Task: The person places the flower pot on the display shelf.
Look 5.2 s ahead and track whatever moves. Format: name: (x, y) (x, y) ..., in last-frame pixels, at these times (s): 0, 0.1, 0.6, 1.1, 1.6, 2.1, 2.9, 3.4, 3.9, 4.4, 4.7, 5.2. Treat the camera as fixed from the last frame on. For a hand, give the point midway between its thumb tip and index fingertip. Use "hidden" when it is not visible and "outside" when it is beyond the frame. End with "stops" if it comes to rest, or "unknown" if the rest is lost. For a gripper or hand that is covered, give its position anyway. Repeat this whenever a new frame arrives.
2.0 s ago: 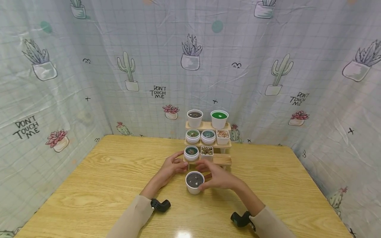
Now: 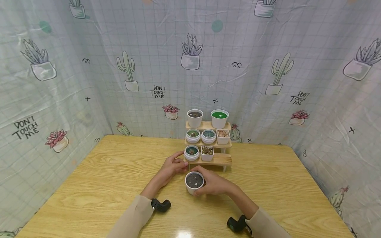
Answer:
round white flower pot with dark speckled soil: (195, 182) (195, 183) (196, 181) (198, 177) (200, 175) (204, 173) (209, 169) (212, 167) (216, 166) (220, 161) (223, 158) (225, 156)
right hand: (190, 184) (190, 184) (191, 182) (192, 179) (195, 176) (198, 172) (203, 169) (207, 167) (211, 165) (216, 160) (220, 156) (222, 154)

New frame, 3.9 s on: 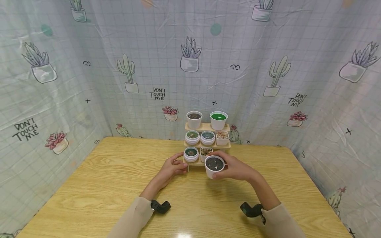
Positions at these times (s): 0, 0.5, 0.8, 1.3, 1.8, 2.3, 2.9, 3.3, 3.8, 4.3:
round white flower pot with dark speckled soil: (215, 167) (219, 162) (222, 159) (224, 156) stops
right hand: (210, 166) (215, 161) (219, 157) (221, 155) stops

